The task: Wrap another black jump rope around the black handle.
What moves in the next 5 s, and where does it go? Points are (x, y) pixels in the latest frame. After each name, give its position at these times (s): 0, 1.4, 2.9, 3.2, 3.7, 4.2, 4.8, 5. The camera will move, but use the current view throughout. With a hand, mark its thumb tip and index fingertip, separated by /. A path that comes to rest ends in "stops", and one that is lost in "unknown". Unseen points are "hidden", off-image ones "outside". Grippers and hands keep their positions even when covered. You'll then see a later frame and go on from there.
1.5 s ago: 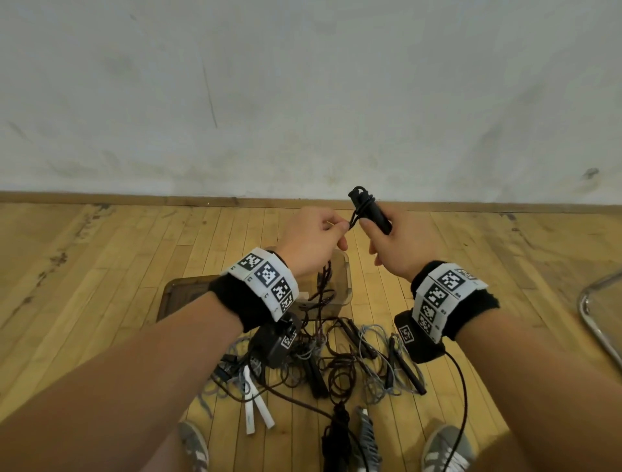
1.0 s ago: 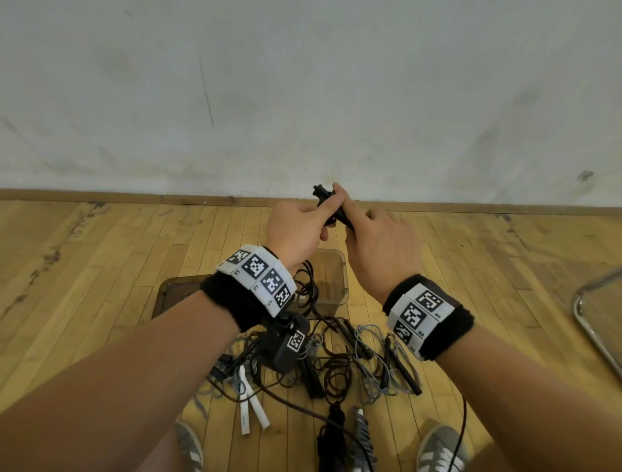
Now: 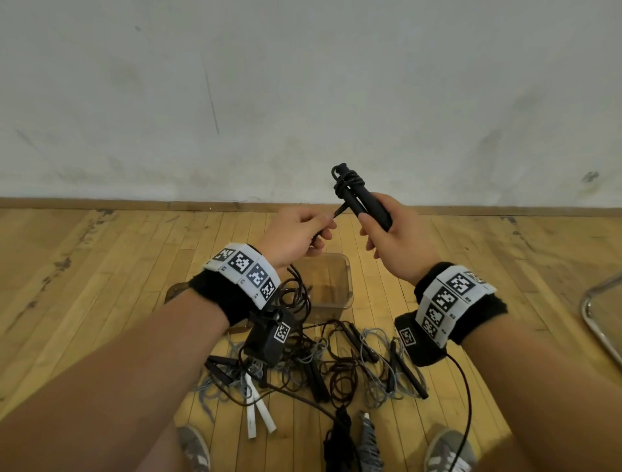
black jump rope with black handles: (363, 200) (337, 221) (335, 222) (343, 222) (368, 201) (358, 211) (342, 218) (344, 212)
left hand: (329, 212)/(335, 226) (319, 195)/(321, 210) (320, 192)/(322, 214) (325, 195)/(337, 213) (328, 211)/(332, 234) (331, 220)/(340, 225) (334, 190)/(336, 216) (329, 191)/(335, 212)
right hand: (362, 215)/(358, 196) (336, 225)/(337, 205) (330, 248)/(336, 198) (341, 222)/(333, 215) (368, 215)/(367, 190) (363, 226)/(364, 196) (332, 243)/(343, 194) (335, 229)/(346, 192)

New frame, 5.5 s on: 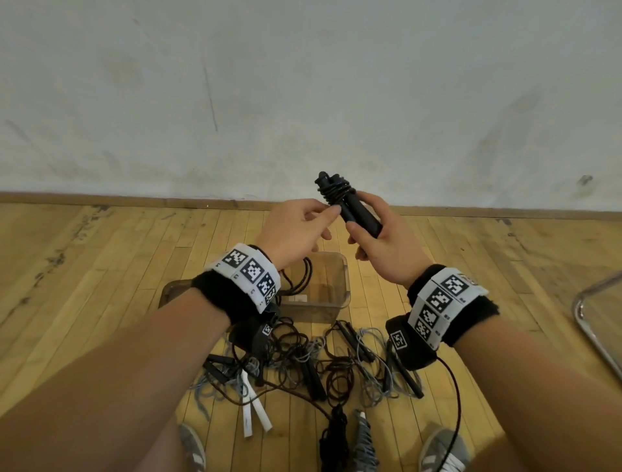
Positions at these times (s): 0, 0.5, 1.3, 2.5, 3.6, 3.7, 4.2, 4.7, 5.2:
black jump rope with black handles: (351, 205) (360, 205) (345, 211) (341, 211) (365, 203) (364, 204) (341, 206) (350, 209) (361, 200)
left hand: (337, 201)/(338, 211) (328, 211)/(336, 214) (330, 192)/(325, 216) (333, 187)/(334, 204) (338, 208)/(344, 215) (337, 213)/(345, 216) (334, 192)/(336, 212) (336, 193)/(342, 211) (335, 212)/(342, 209)
right hand: (350, 223)/(352, 192) (365, 220)/(368, 192) (333, 233)/(346, 194) (333, 234)/(347, 177) (363, 219)/(372, 188) (364, 221)/(374, 190) (355, 218)/(350, 195) (351, 222)/(349, 201) (364, 218)/(372, 191)

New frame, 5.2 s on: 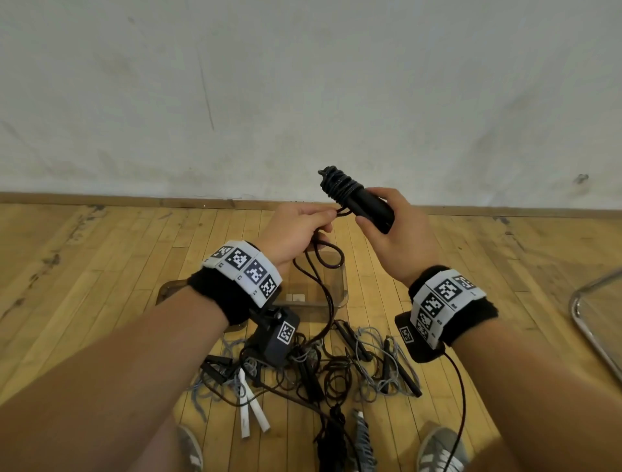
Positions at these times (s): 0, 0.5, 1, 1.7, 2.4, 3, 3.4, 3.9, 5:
black jump rope with black handles: (358, 200) (338, 203) (350, 204) (343, 208) (348, 200) (348, 201) (345, 204) (344, 205) (351, 193)
left hand: (331, 211)/(338, 208) (328, 187)/(328, 210) (332, 198)/(338, 210) (333, 189)/(332, 213) (334, 212)/(339, 216) (332, 237)/(334, 212) (343, 224)/(348, 214) (340, 205)/(341, 227) (323, 241)/(342, 228)
right hand: (360, 217)/(368, 190) (343, 217)/(349, 199) (352, 220)/(354, 198) (338, 227)/(347, 198) (353, 220)/(354, 188) (364, 203)/(357, 188) (347, 220)/(361, 189) (341, 229)/(340, 209) (353, 217)/(360, 184)

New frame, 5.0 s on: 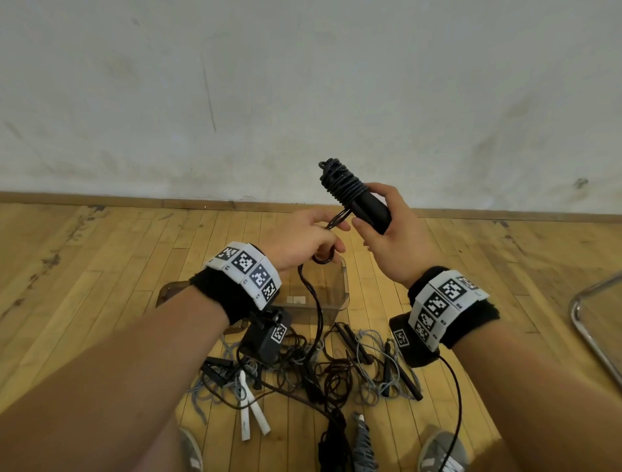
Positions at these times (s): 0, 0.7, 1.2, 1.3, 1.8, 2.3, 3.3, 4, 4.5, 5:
black jump rope with black handles: (356, 197) (354, 195) (344, 208) (345, 207) (346, 207) (354, 196) (350, 199) (337, 203) (348, 205) (358, 200)
left hand: (327, 244)/(346, 231) (324, 253)/(343, 215) (330, 233)/(332, 240) (336, 217)/(334, 235) (340, 220)/(339, 220) (343, 242)/(341, 222) (324, 241)/(345, 223) (342, 206)/(345, 227) (341, 232)/(352, 215) (342, 225)/(356, 217)
right hand: (358, 220)/(364, 187) (369, 207)/(368, 187) (348, 226)/(364, 190) (343, 229)/(358, 193) (347, 227)/(348, 204) (359, 220)/(363, 191) (359, 220)/(362, 190) (347, 220)/(350, 192) (351, 224)/(348, 213) (356, 220)/(370, 186)

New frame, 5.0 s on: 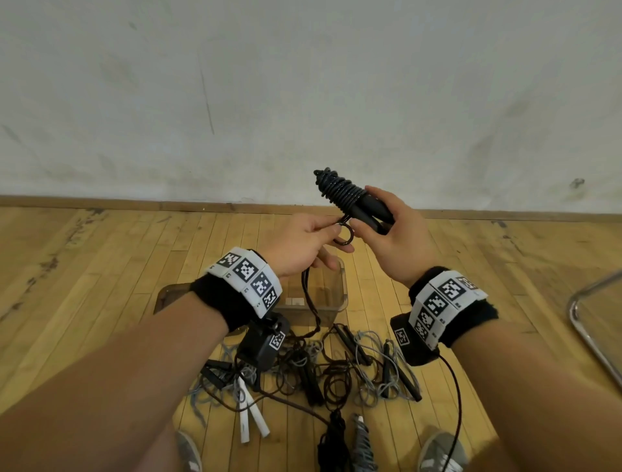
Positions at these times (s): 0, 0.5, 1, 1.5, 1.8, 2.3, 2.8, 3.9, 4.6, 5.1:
black jump rope with black handles: (355, 201) (365, 197) (351, 199) (339, 201) (346, 201) (371, 194) (358, 201) (350, 203) (360, 197) (336, 204)
left hand: (339, 226)/(353, 219) (328, 201)/(337, 233) (324, 235)/(344, 225) (335, 200)/(349, 219) (341, 200)/(354, 226) (343, 216)/(348, 235) (326, 224)/(341, 230) (336, 228)/(343, 222) (336, 225)/(347, 221) (338, 200)/(345, 221)
right hand: (353, 221)/(366, 187) (362, 220)/(384, 207) (361, 209)/(364, 189) (340, 223)/(336, 215) (345, 224)/(353, 204) (362, 216)/(385, 192) (371, 209)/(363, 195) (350, 227)/(351, 202) (361, 222)/(369, 189) (348, 224)/(343, 188)

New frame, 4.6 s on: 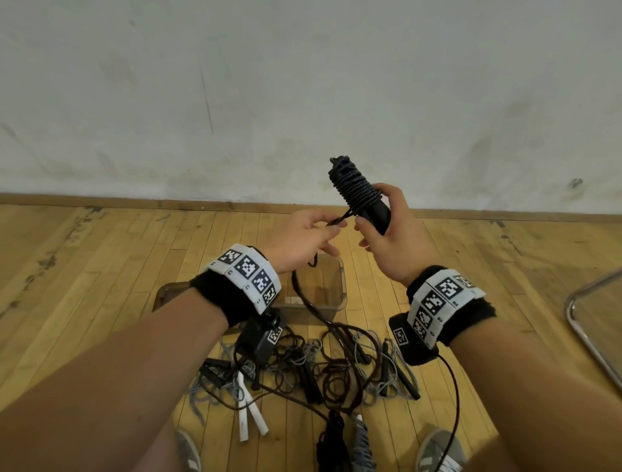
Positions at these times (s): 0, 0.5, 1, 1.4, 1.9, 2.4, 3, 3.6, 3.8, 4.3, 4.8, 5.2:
black jump rope with black handles: (361, 196) (336, 202) (346, 202) (353, 199) (356, 203) (325, 203) (357, 193) (354, 204) (344, 208) (345, 196) (363, 196) (349, 204)
left hand: (336, 224)/(347, 220) (338, 198)/(345, 220) (342, 204)/(345, 216) (332, 203)/(345, 212) (329, 245)/(345, 215) (331, 192)/(332, 212) (338, 204)/(345, 211) (343, 207)/(347, 220) (340, 198)/(342, 222) (335, 197)/(339, 211) (341, 215)/(346, 221) (348, 203)/(348, 228)
right hand: (361, 220)/(369, 188) (348, 223)/(343, 186) (342, 231)/(344, 203) (345, 227)/(362, 188) (354, 228)/(371, 184) (347, 218)/(341, 187) (360, 210)/(371, 179) (353, 231)/(370, 196) (348, 238)/(362, 200) (353, 214)/(361, 188) (350, 223)/(380, 181) (348, 233)/(363, 190)

